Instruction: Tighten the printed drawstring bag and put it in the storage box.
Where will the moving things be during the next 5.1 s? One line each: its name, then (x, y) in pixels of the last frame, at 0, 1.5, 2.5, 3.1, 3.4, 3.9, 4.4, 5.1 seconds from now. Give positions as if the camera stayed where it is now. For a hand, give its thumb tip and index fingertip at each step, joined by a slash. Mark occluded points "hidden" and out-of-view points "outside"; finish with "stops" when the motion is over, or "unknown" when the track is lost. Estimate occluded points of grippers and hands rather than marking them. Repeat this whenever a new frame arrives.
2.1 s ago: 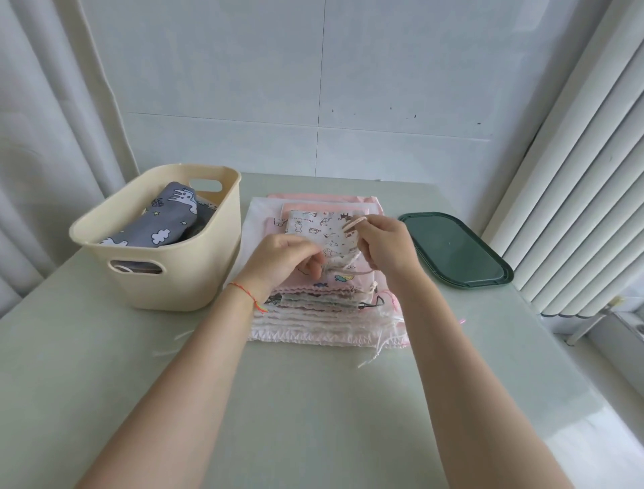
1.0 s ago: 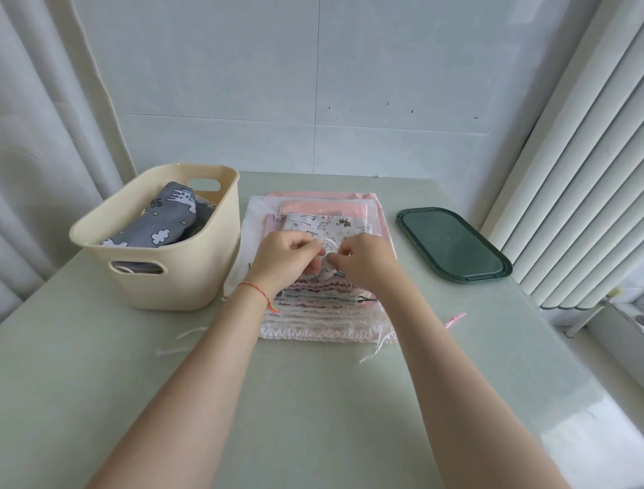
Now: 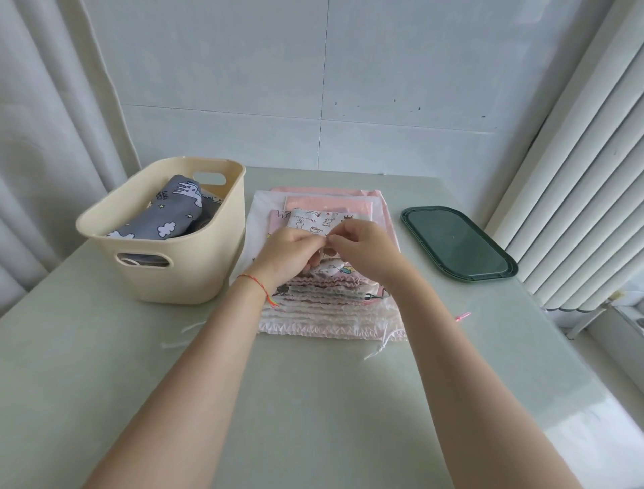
left hand: (322, 241)/(317, 262) (322, 239)/(321, 238) (323, 241)/(323, 243) (321, 240)/(323, 243) (319, 241)/(317, 244) (302, 232)/(299, 243) (292, 233)/(293, 237) (314, 239)/(309, 245)
right hand: (333, 239)/(328, 245) (332, 245)/(332, 238) (339, 239)/(340, 240) (362, 237)/(354, 233) (364, 217)/(356, 222) (354, 228)/(360, 234) (329, 248)/(334, 246) (334, 245)/(340, 236)

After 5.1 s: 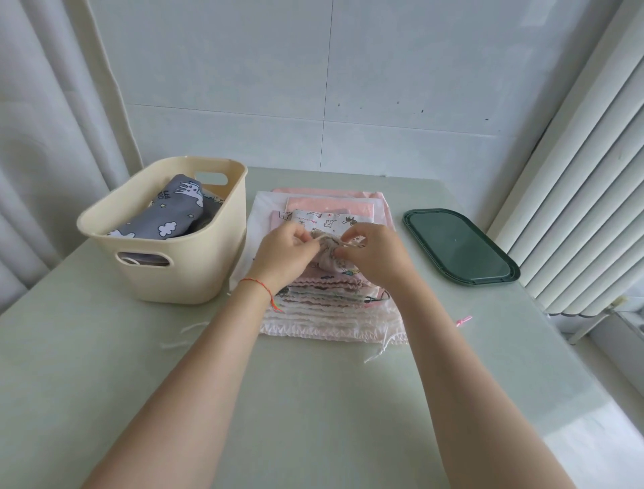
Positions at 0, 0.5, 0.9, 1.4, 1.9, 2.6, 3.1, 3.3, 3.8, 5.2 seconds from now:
left hand: (315, 240)/(310, 246) (326, 237)/(330, 239) (331, 255)/(337, 248) (317, 244)/(319, 266) (315, 244)/(318, 246) (321, 255)/(318, 253) (323, 251)/(319, 256) (325, 254)/(323, 256) (321, 252)/(319, 252) (309, 244)/(312, 248)
right hand: (335, 247)/(341, 238) (323, 258)/(332, 256) (330, 234)/(341, 258) (328, 256)/(322, 249) (321, 258)/(329, 252) (323, 255)/(325, 250) (337, 248)/(328, 248) (340, 250)/(331, 248) (331, 247)/(327, 245) (342, 243)/(345, 236)

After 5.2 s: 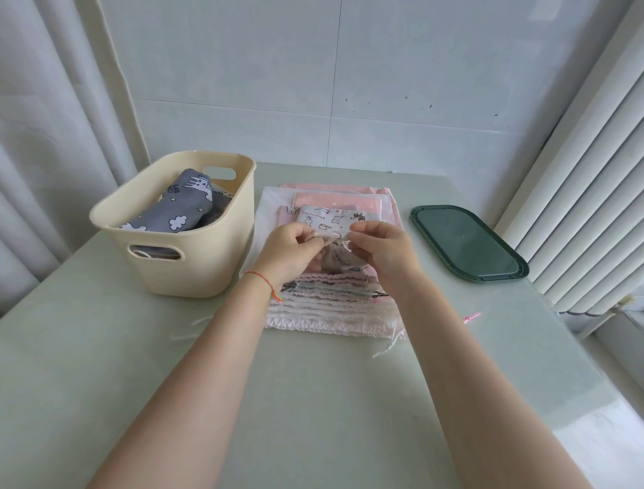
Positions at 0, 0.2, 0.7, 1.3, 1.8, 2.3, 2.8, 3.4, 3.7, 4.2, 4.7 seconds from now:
white animal-print drawstring bag: (334, 235) (330, 237) (333, 236) (335, 243) (331, 255) (329, 253) (324, 262) (313, 162) (228, 162) (214, 202) hidden
gray cloud-print drawstring bag: (179, 204) (179, 204) (179, 204) (179, 204) (179, 204) (179, 204) (179, 204) (146, 219) (192, 211) (178, 210) (167, 210)
left hand: (318, 240)/(320, 243) (297, 243)/(300, 254) (317, 238)/(318, 241) (303, 234)/(306, 217) (300, 269)/(299, 263) (318, 235)/(308, 228) (311, 263)/(317, 238) (227, 170)/(219, 195) (151, 168)/(173, 173) (187, 196)/(213, 188) (221, 159)/(231, 169)
right hand: (351, 238)/(354, 231) (360, 239)/(360, 232) (348, 233)/(355, 229) (367, 229)/(363, 222) (356, 262)/(350, 243) (348, 238)/(368, 254) (338, 254)/(350, 253) (334, 166)/(320, 152) (256, 161)/(250, 145) (228, 184)/(225, 196) (281, 183)/(267, 177)

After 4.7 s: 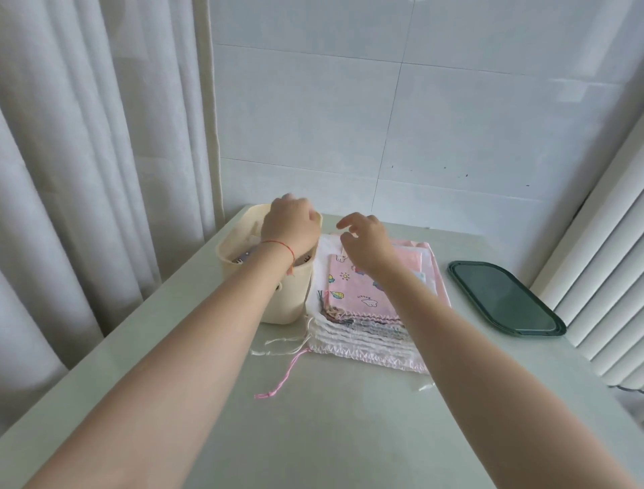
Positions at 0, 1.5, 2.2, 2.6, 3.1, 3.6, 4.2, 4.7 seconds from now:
pink fruit-print drawstring bag: (356, 287) (372, 284) (377, 282) (382, 284) (386, 283) (388, 291) (378, 291) (381, 288)
left hand: (305, 214)/(308, 221) (337, 281)/(338, 292) (330, 273)/(335, 276) (355, 264)/(349, 298) (353, 273)/(347, 278) (389, 265)/(398, 273) (373, 255)/(387, 280) (382, 263)/(383, 291)
right hand: (348, 235)/(336, 229) (418, 284)/(419, 290) (461, 284)/(463, 294) (440, 265)/(449, 272) (444, 280)/(450, 289) (411, 262)/(404, 273) (391, 276)/(390, 268) (400, 269)/(399, 277)

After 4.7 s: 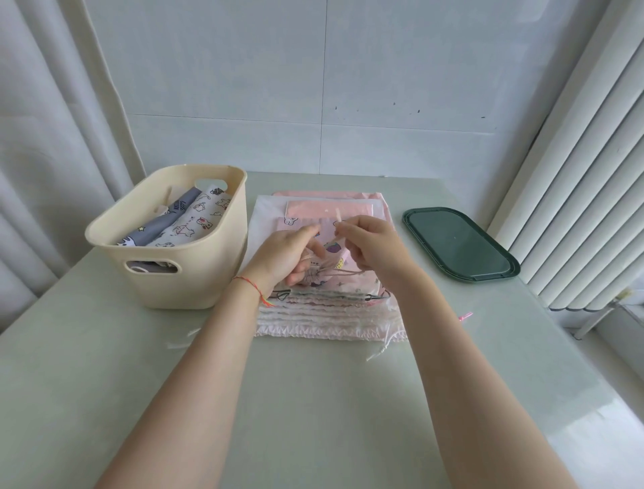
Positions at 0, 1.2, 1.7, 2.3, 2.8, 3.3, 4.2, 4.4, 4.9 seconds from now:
pink fruit-print drawstring bag: (327, 249) (325, 245) (317, 240) (319, 252) (319, 258) (324, 253) (324, 245) (321, 242) (318, 243)
left hand: (317, 222)/(323, 254) (331, 247)/(332, 264) (332, 245)/(331, 265) (315, 235)/(322, 243) (323, 258)/(326, 248) (321, 241)/(323, 238) (317, 246)/(311, 246) (299, 241)/(293, 244) (302, 240)/(296, 244)
right hand: (340, 227)/(340, 236) (338, 232)/(336, 230) (344, 245)/(333, 230) (329, 251)/(328, 256) (322, 253)/(323, 241) (335, 251)/(327, 249) (356, 219)/(347, 223) (361, 219)/(377, 224) (324, 256)/(334, 246)

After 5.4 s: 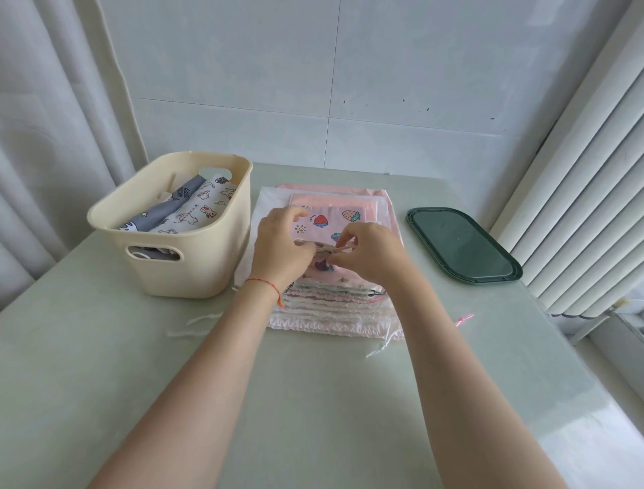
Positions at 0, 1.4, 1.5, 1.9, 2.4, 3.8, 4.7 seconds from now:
pink fruit-print drawstring bag: (324, 233) (316, 222) (316, 220) (316, 226) (313, 229) (317, 230) (320, 229)
left hand: (304, 244)/(309, 218) (327, 231)/(337, 238) (326, 232)/(336, 235) (321, 242)/(315, 257) (330, 239)/(331, 253) (326, 237)/(322, 241) (327, 244)/(325, 254)
right hand: (327, 255)/(339, 247) (333, 247)/(335, 251) (334, 245)/(339, 257) (321, 242)/(341, 255) (343, 229)/(331, 211) (327, 250)/(328, 241) (343, 240)/(335, 242)

